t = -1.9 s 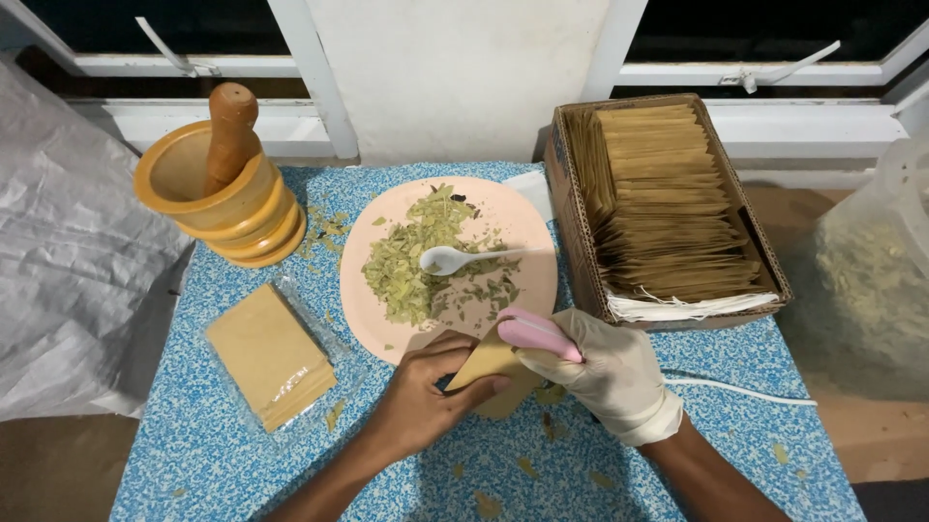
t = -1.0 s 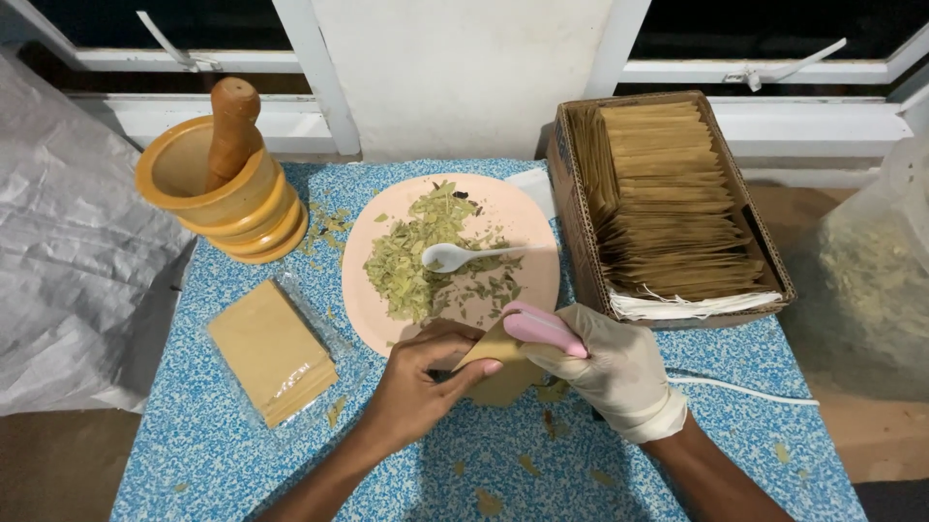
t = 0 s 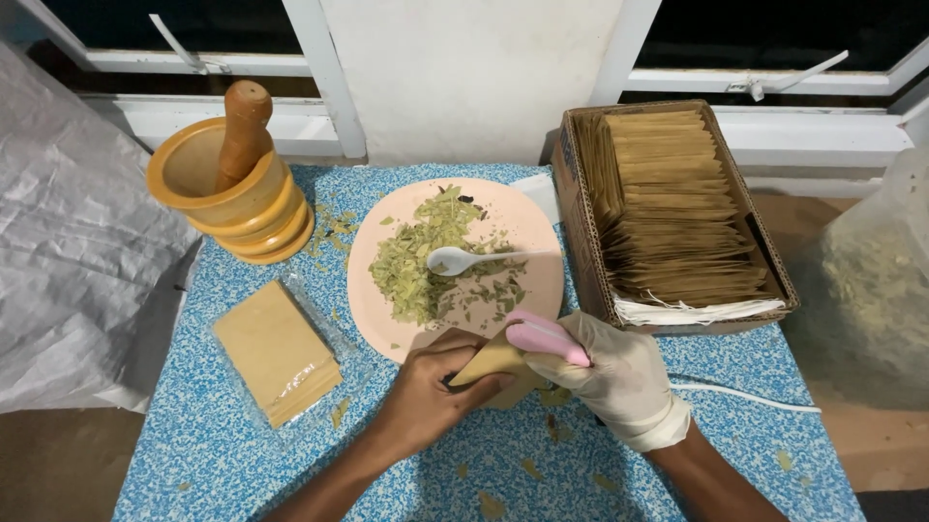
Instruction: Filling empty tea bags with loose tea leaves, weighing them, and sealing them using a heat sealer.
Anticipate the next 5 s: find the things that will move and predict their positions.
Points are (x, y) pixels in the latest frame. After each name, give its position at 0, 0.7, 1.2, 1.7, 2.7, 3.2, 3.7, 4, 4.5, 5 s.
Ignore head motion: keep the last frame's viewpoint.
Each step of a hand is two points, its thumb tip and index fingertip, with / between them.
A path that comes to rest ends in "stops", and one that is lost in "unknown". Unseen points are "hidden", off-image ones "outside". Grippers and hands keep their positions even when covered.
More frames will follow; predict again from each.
left hand: (506, 382)/(510, 359) (503, 377)/(507, 357) (506, 384)/(512, 356) (504, 382)/(511, 355) (506, 383)/(507, 358) (505, 387)/(502, 356) (507, 391)/(501, 351) (501, 380)/(495, 341) (498, 375)/(487, 337) (490, 370)/(480, 348)
right hand: (537, 347)/(519, 340) (531, 354)/(545, 340) (530, 356)/(537, 345) (530, 360)/(536, 338) (528, 359)/(559, 349) (530, 358)/(528, 330) (527, 356)/(524, 327) (531, 359)/(554, 345) (527, 350)/(569, 351) (529, 352)/(547, 337)

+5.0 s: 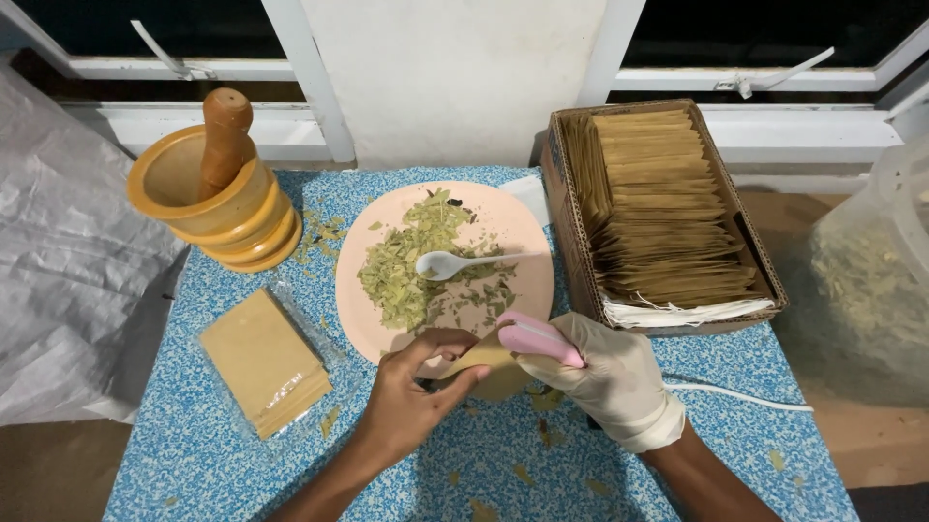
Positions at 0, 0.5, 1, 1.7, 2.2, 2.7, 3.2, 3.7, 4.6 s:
right hand: (519, 358)/(537, 343) (520, 352)/(520, 336) (521, 356)/(542, 344) (523, 354)/(529, 337) (527, 345)/(512, 336) (524, 346)/(511, 336) (524, 346)/(517, 333) (522, 358)/(512, 328) (524, 353)/(513, 339)

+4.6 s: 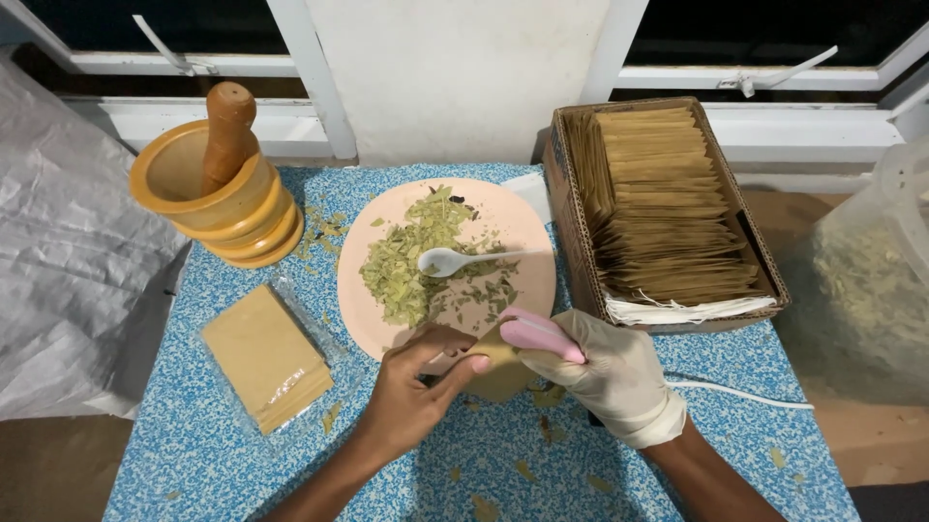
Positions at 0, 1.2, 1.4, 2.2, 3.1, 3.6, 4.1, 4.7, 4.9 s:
brown paper tea bag: (499, 361) (506, 355) (508, 353) (503, 350) (486, 336) (503, 332) (516, 325) (506, 332) (507, 336)
pink heat sealer: (559, 344) (668, 386) (701, 396) (720, 398) (749, 403) stops
left hand: (482, 366)/(487, 347) (476, 356)/(482, 354) (477, 355)/(484, 347) (470, 352)/(474, 350) (456, 339)/(464, 336) (460, 340)/(467, 335) (479, 318)/(482, 315) (469, 329)/(467, 321) (468, 332)/(466, 320)
right hand: (525, 349)/(514, 334) (632, 422)/(645, 339) (716, 400)/(667, 347) (683, 411)/(696, 347) (490, 342)/(483, 287) (514, 335)/(507, 301) (524, 326)/(521, 288) (517, 344)/(511, 311) (512, 341)/(509, 312)

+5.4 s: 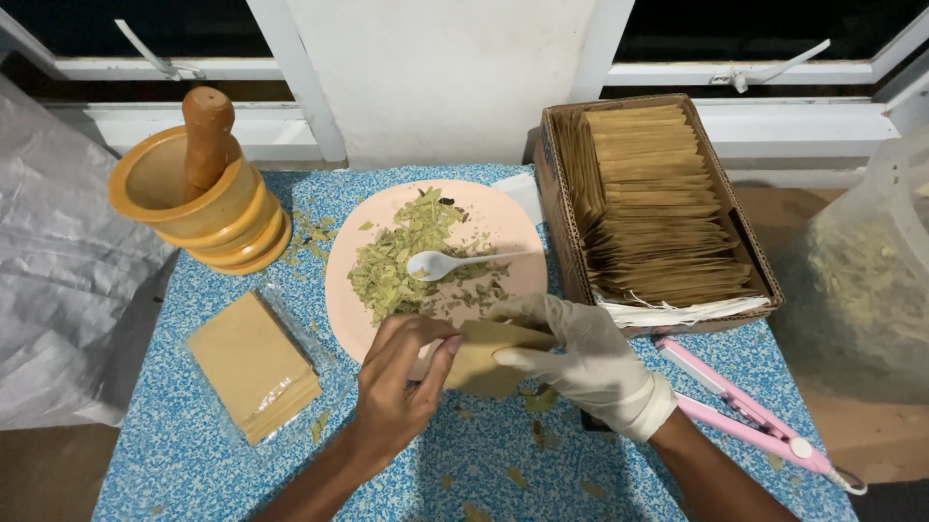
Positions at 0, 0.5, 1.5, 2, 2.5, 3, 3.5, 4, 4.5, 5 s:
brown paper tea bag: (489, 357) (503, 331) (507, 313) (506, 311) (507, 309) (503, 317) (496, 343) (483, 367) (479, 375) (494, 341)
left hand: (454, 343)/(455, 333) (455, 339)/(456, 331) (446, 329)/(445, 322) (444, 332)/(447, 327) (440, 327)/(441, 326) (439, 335)/(443, 336) (452, 343)/(448, 338) stops
right hand: (496, 358)/(489, 320) (521, 341)/(511, 296) (528, 315)/(526, 265) (506, 311)/(517, 266) (509, 311)/(521, 267) (508, 322)/(519, 274) (506, 350)/(498, 302) (486, 366)/(476, 320) (484, 371)/(477, 329) (506, 353)/(500, 304)

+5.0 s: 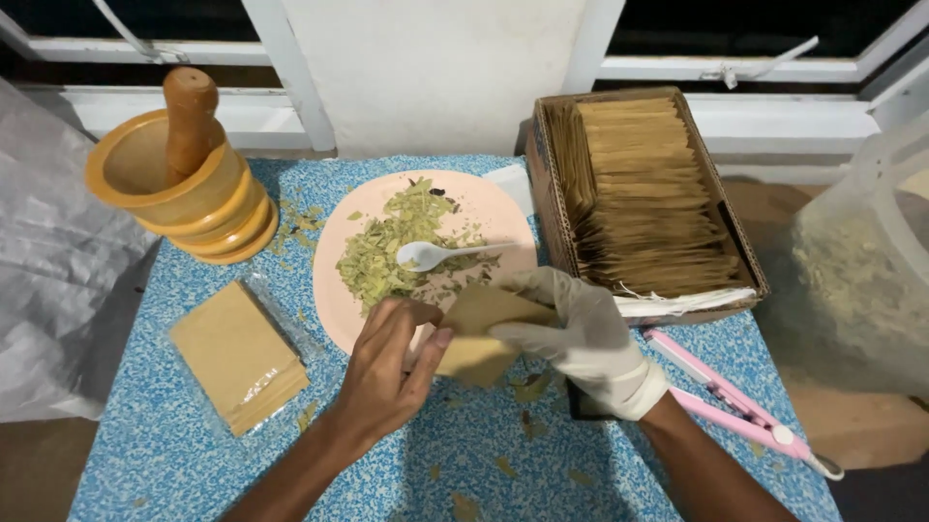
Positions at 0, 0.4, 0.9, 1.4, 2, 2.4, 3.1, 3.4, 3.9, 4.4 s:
left hand: (440, 337)/(440, 323) (424, 325)/(436, 324) stops
right hand: (497, 343)/(491, 295) (569, 275)/(558, 237) (578, 260)/(602, 216) (634, 244)/(635, 230) (654, 230)/(634, 219) (653, 218)/(648, 215) (639, 204)/(642, 203) (641, 204)/(651, 204) (643, 212)/(642, 203) (647, 212)/(635, 208)

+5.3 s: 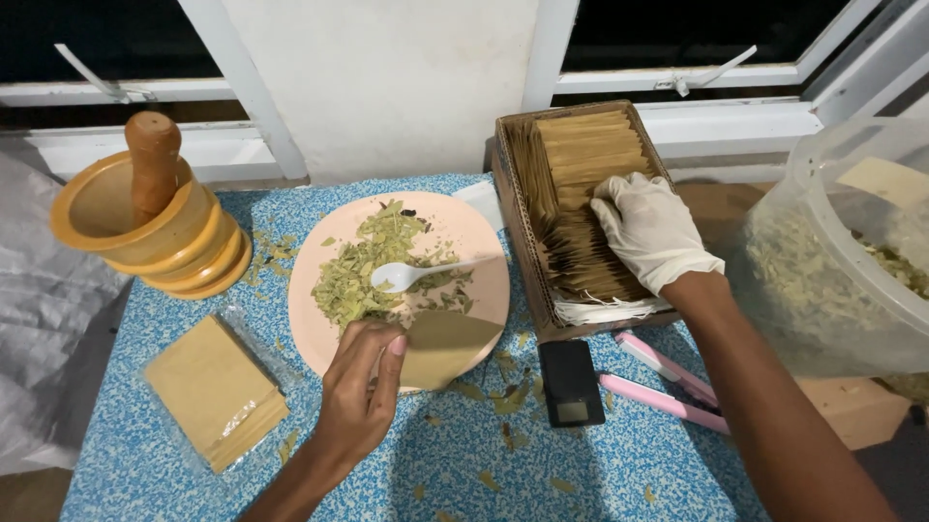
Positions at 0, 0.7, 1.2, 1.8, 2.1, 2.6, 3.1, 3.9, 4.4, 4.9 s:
right hand: (596, 202)/(602, 203) (588, 194)/(598, 195) (596, 183)/(588, 185) (592, 182)/(597, 180) (598, 170)/(583, 168) (591, 170)/(591, 167) (581, 169)/(587, 167) (579, 168)/(578, 149) (578, 167)/(578, 149) (573, 167)/(581, 135)

